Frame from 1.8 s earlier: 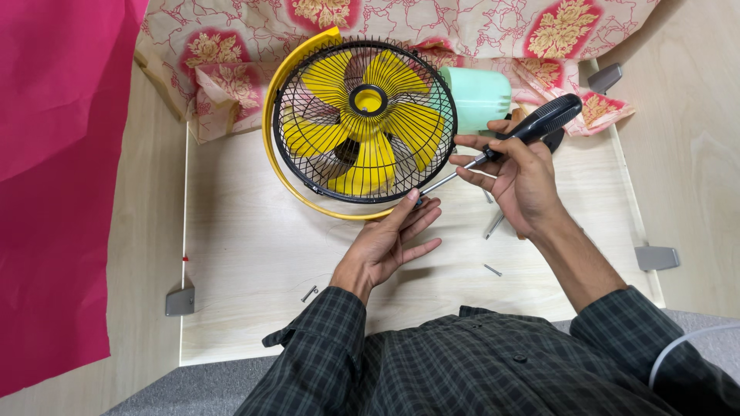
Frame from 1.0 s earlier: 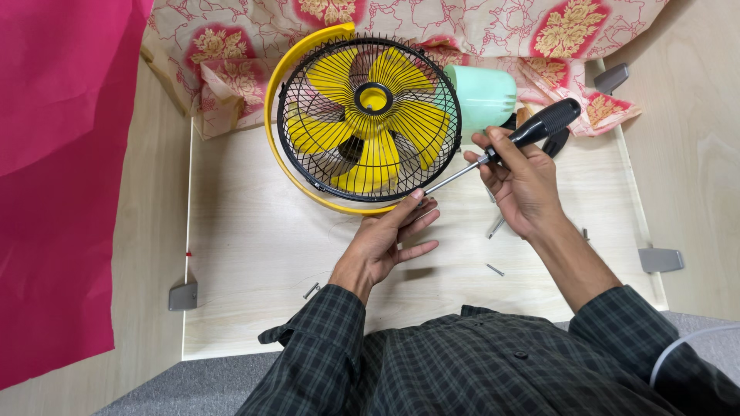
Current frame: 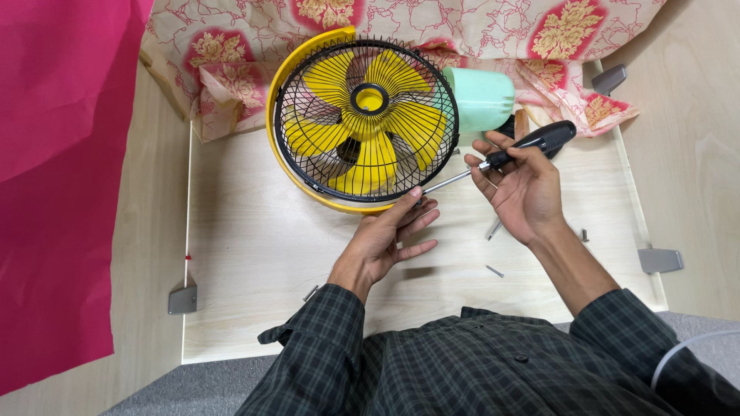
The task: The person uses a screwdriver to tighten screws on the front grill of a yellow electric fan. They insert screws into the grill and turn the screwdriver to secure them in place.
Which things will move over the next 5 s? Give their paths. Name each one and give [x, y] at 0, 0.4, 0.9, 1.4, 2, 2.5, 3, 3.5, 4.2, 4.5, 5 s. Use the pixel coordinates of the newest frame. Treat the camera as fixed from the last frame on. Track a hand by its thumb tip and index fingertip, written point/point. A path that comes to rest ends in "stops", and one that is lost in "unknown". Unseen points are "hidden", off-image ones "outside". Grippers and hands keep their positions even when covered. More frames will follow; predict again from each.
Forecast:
black-handled long screwdriver: [509, 155] [507, 153] [514, 143] [453, 179] [448, 192] [445, 188] [459, 190] [465, 186] [467, 186] [468, 185] [461, 188]
left hand: [418, 193]/[426, 201] [417, 192]/[426, 201] [418, 190]/[427, 200] [416, 190]/[426, 197] [413, 188]/[426, 193] [407, 181]/[429, 194] [412, 172]/[438, 189] [407, 182]/[424, 185] [424, 183]/[418, 187] [425, 181]/[419, 183] [420, 179]/[418, 191]
right hand: [515, 145]/[491, 138] [507, 139]/[491, 147] [517, 141]/[504, 134] [425, 188]/[423, 190] [420, 200]/[416, 189] [418, 196]/[416, 192] [426, 185]/[422, 184] [430, 180]/[428, 177] [443, 178]/[434, 179] [442, 176]/[433, 178] [429, 186]/[425, 174]

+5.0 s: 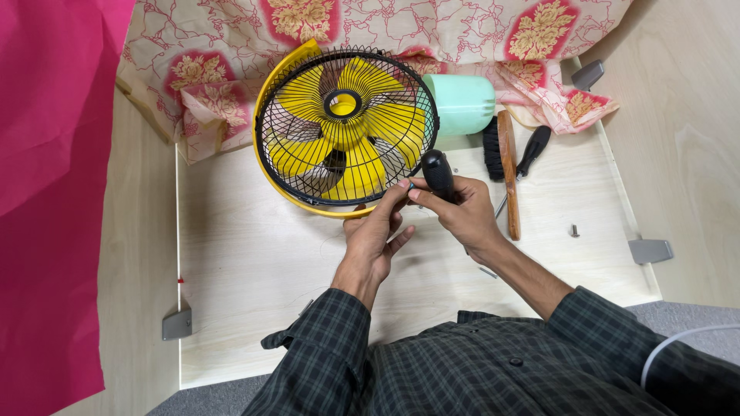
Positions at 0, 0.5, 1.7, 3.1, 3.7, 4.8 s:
black-handled long screwdriver: [446, 194] [452, 194] [455, 199] [520, 145] [492, 149] [484, 144]
right hand: [415, 194]/[410, 182] [422, 194]/[414, 182] [436, 205]/[423, 187] [520, 125]/[503, 141] [491, 131]/[477, 147] [472, 137]/[456, 137]

